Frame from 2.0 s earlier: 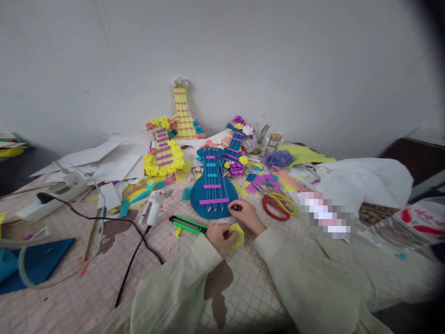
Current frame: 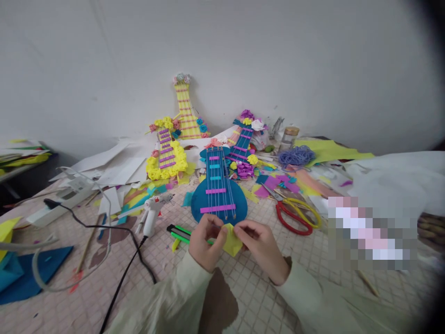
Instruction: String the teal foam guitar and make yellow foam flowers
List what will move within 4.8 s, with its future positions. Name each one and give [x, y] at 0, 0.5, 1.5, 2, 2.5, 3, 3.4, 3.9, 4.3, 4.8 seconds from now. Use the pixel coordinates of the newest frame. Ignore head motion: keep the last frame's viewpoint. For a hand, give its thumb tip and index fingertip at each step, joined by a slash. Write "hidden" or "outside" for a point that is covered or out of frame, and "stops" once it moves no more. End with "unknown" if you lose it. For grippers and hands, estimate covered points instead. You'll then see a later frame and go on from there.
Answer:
left hand: [226, 228]/[221, 228] [222, 222]/[224, 227] [232, 230]/[229, 233] [232, 233]/[230, 235] [231, 233]/[229, 234] [230, 234]/[230, 233] [232, 232]/[230, 241] [229, 229]/[228, 238] [230, 230]/[229, 237] [231, 232]/[230, 241]

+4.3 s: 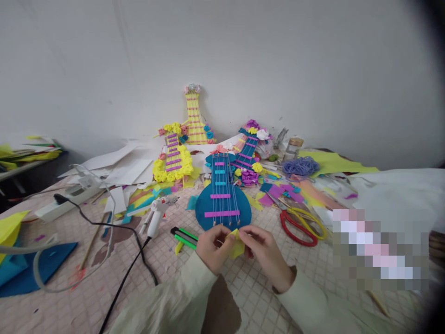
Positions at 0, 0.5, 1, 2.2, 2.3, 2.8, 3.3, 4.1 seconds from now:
small yellow foam piece: [237, 245] [240, 250] [242, 251] [242, 255] stops

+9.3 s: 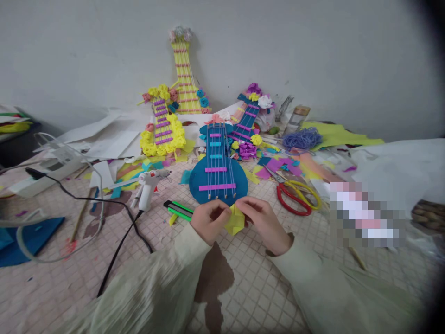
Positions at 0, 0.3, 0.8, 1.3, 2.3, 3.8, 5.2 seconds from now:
small yellow foam piece: [235, 221] [233, 220] [234, 222] [236, 223] [243, 255] [248, 230] [247, 230]
left hand: [230, 210]/[229, 217] [231, 208]/[230, 215] [233, 210]/[231, 217] [235, 211]/[233, 218] [246, 240]/[240, 249] [242, 235]/[243, 226] [247, 237]/[243, 241]
right hand: [236, 203]/[236, 210] [234, 205]/[234, 212] [233, 206]/[234, 212] [235, 206]/[235, 210] [261, 257]/[250, 259] [257, 232]/[254, 232] [258, 238]/[256, 239]

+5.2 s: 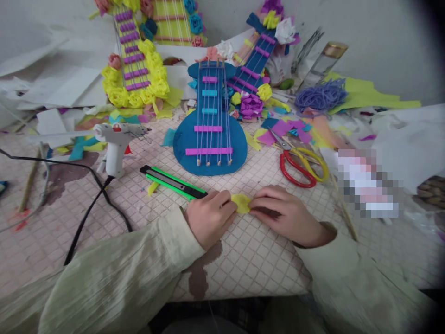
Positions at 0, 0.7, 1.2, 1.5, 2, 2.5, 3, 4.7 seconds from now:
left hand: [239, 210]/[234, 213] [238, 209]/[232, 212] [237, 208]/[231, 211] [236, 208]/[230, 210] [233, 208]/[229, 209] [233, 209]/[228, 213] [233, 209]/[229, 212] [234, 221]/[239, 217]

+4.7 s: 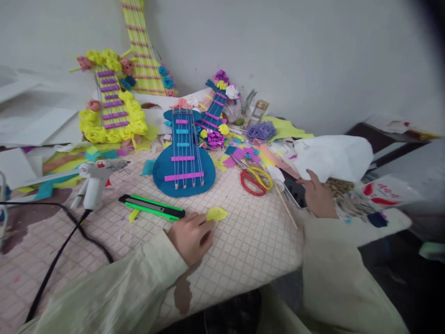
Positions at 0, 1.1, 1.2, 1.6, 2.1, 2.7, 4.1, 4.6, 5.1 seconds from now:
small yellow foam piece: [216, 214] [215, 212] [216, 210] [215, 210] [210, 231] [218, 224] [213, 227] stops
left hand: [210, 232]/[214, 228] [211, 234]/[214, 225] [211, 230]/[215, 224] [213, 215]/[211, 212] [209, 219]/[204, 230] [212, 234]/[213, 228] [208, 233]/[206, 235] [209, 234]/[205, 236] [210, 230]/[204, 234]

